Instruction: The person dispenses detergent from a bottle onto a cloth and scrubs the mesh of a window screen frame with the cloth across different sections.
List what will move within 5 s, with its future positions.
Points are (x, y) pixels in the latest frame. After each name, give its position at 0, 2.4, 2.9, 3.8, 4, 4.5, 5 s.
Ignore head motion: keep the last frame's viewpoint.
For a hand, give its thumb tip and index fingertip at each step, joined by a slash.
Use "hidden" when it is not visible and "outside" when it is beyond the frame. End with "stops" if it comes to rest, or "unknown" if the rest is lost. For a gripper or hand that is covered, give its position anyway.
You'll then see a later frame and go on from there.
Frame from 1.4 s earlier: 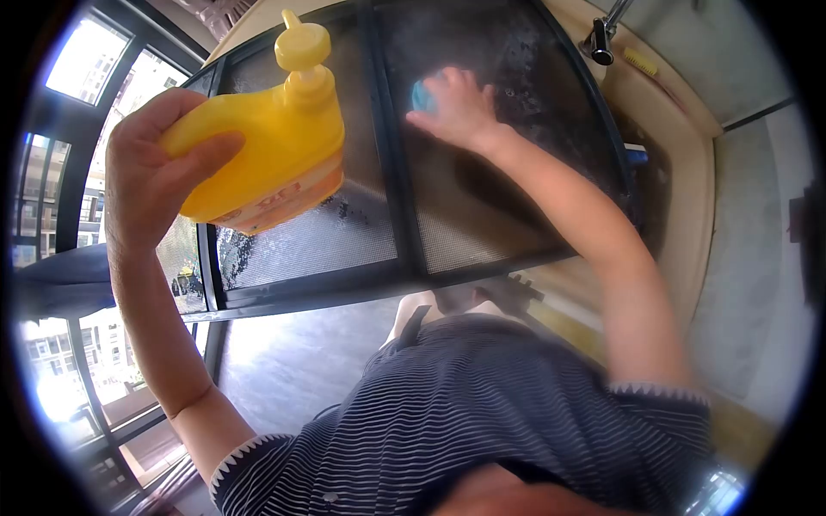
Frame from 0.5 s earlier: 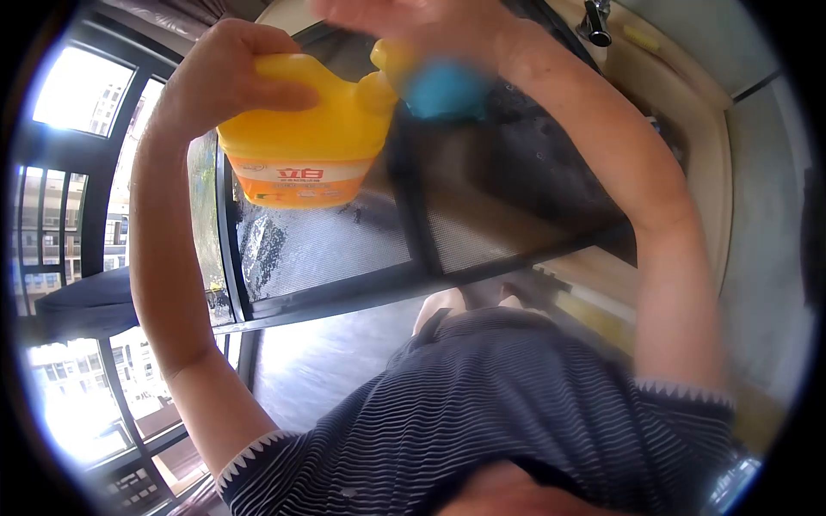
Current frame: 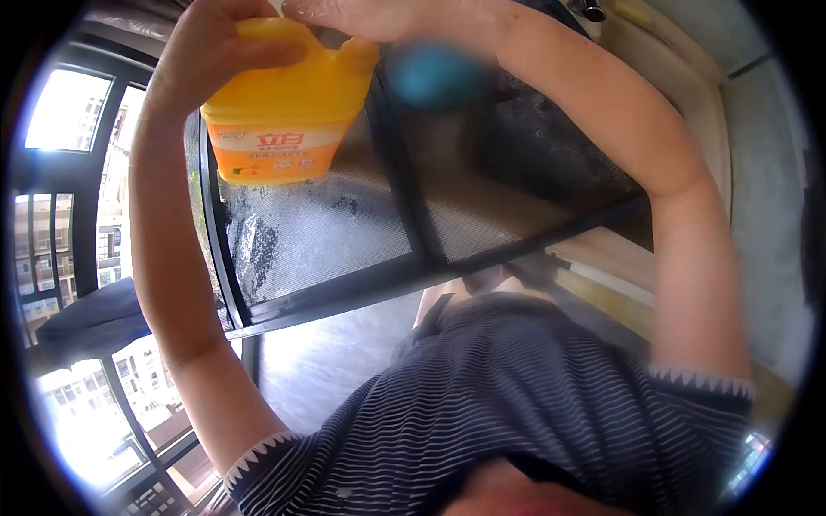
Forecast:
yellow detergent bottle: (281, 103) (301, 79) outside hidden hidden hidden hidden
blue cloth: (436, 77) (436, 77) (436, 77) (429, 82) (388, 50) (351, 58) (357, 17)
black-framed mesh window screen: (394, 152) (394, 152) (394, 152) (394, 152) (394, 152) (362, 170) (361, 154)
left hand: (288, 53)/(285, 24) (348, 9)/(326, 7) outside (253, 2)/outside (221, 147)/(217, 127) (203, 311)/(193, 318) (222, 309)/(218, 302)
right hand: (288, 10)/outside outside (495, 13)/(487, 13) (440, 68)/(445, 60) (393, 56)/(395, 44) (336, 48)/(344, 42) (333, 10)/(342, 7)

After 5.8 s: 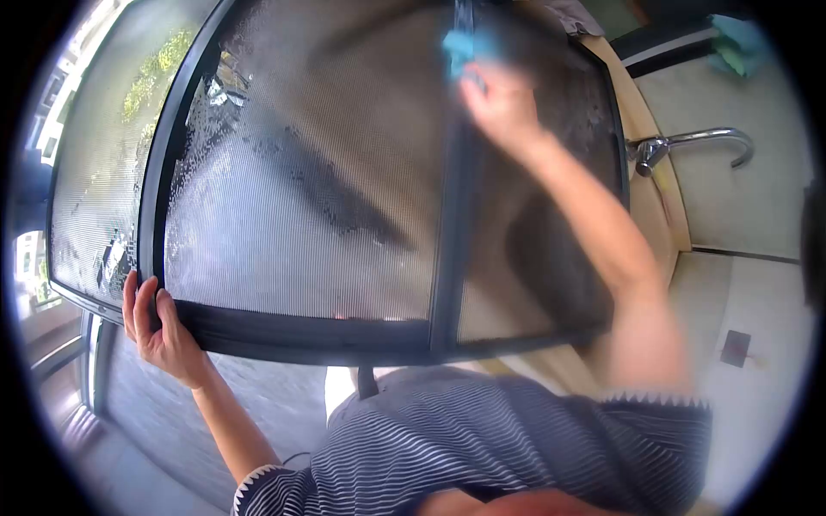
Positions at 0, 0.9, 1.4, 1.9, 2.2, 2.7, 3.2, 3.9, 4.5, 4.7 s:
blue cloth: (469, 52) (436, 110) (430, 174) (424, 251) (405, 288) (433, 286) (590, 285) (527, 310) (651, 270) (618, 292)
black-framed mesh window screen: (387, 168) (349, 185) (347, 224) (355, 232) (322, 240) (332, 239) (406, 196) (380, 182) (396, 183) (392, 169)
left hand: (157, 292)/(151, 279) (134, 285)/(135, 268) (142, 296)/(117, 279) (277, 303)/(273, 298) (270, 294)/(262, 294) (280, 293)/(275, 289) (303, 296)/(290, 290) (237, 309)/(229, 299) (234, 311)/(228, 300) (229, 309)/(224, 295)
right hand: (464, 82)/(468, 74) (432, 137)/(442, 131) (431, 173)/(440, 162) (433, 341)/(431, 326) (419, 372)/(428, 367) (431, 368)/(441, 364) (602, 330)/(603, 324) (555, 365)/(558, 362) (669, 291)/(669, 283) (623, 321)/(626, 315)

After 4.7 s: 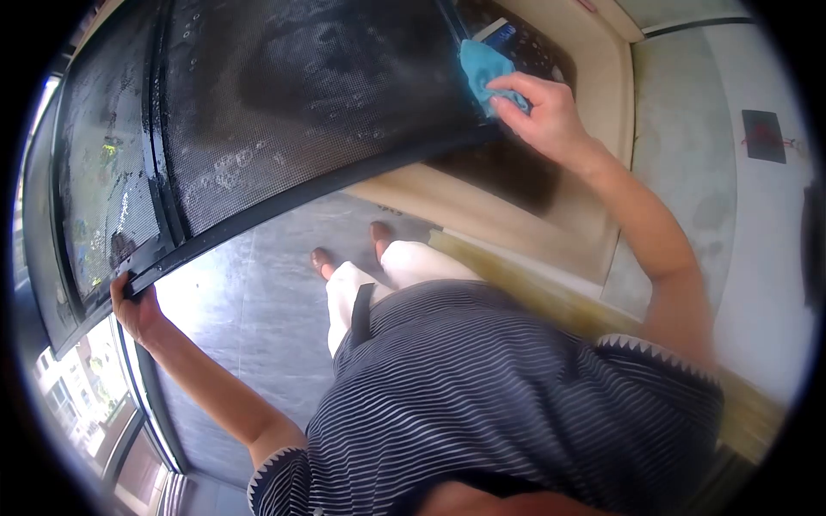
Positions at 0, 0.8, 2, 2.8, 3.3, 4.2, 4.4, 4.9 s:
blue cloth: (489, 75) outside outside outside outside outside outside outside
black-framed mesh window screen: (206, 110) (208, 111) (185, 91) (185, 91) (185, 91) (185, 91) (185, 91) (215, 53)
left hand: (121, 274)/(119, 266) (120, 288)/(123, 283) unknown
right hand: (497, 99)/(495, 88) outside outside outside outside outside outside outside

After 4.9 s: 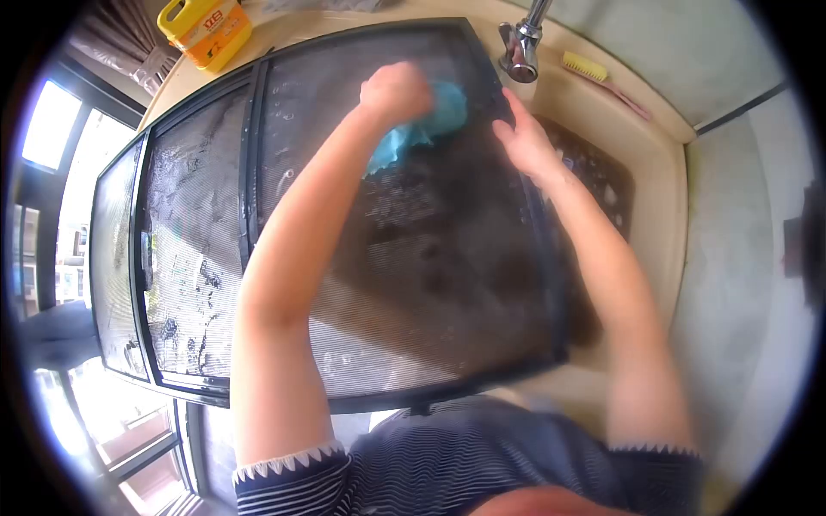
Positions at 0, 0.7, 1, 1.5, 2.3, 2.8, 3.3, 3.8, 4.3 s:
blue cloth: (423, 123) (401, 29) (395, 32) (404, 30) (402, 30) (402, 34) (403, 37) stops
black-framed mesh window screen: (290, 213) (318, 196) (318, 198) (320, 200) (315, 212) (314, 209) (313, 210) (316, 208) (319, 206)
left hand: (422, 98)/(417, 93) (450, 32)/(447, 31) (450, 24)/(447, 24) (458, 25)/(455, 24) (454, 30)/(454, 23) (452, 21)/(448, 27) (456, 26)/(450, 32) (469, 26)/(461, 30) (468, 23)/(461, 23)

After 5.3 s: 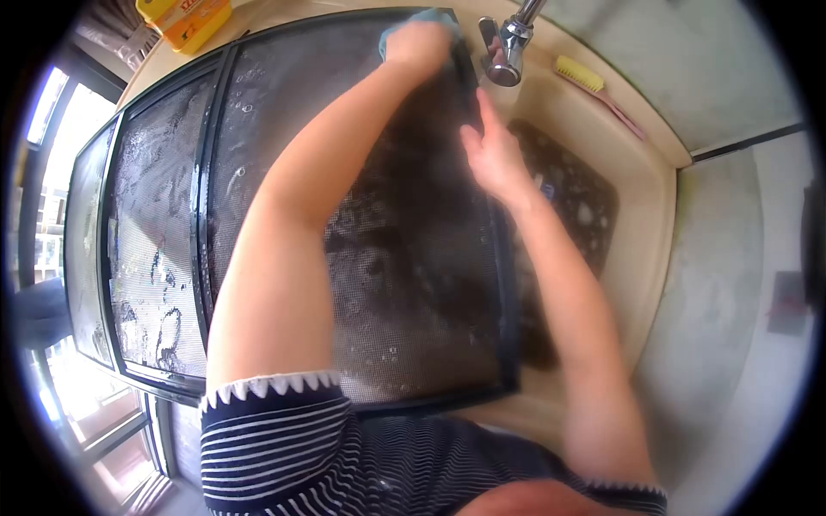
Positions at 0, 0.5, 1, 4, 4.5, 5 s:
blue cloth: (413, 31) (384, 28) hidden hidden hidden hidden
black-framed mesh window screen: (258, 213) (257, 212) (275, 233) hidden hidden hidden
left hand: (448, 41)/(446, 37) (433, 31)/(430, 32) (434, 133)/(426, 129) unknown
right hand: (467, 128)/(487, 93) (463, 128)/(484, 93) (475, 101)/(473, 94) unknown

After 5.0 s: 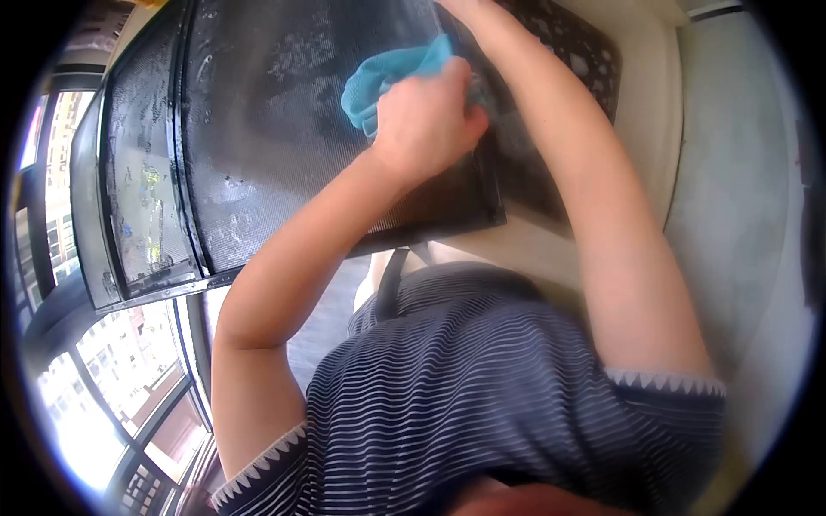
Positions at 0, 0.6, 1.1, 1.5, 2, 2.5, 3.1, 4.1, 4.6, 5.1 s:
black-framed mesh window screen: hidden (231, 85) (219, 79) (211, 98) (218, 100) (224, 107) (221, 93) (221, 73) (228, 77) (228, 95)

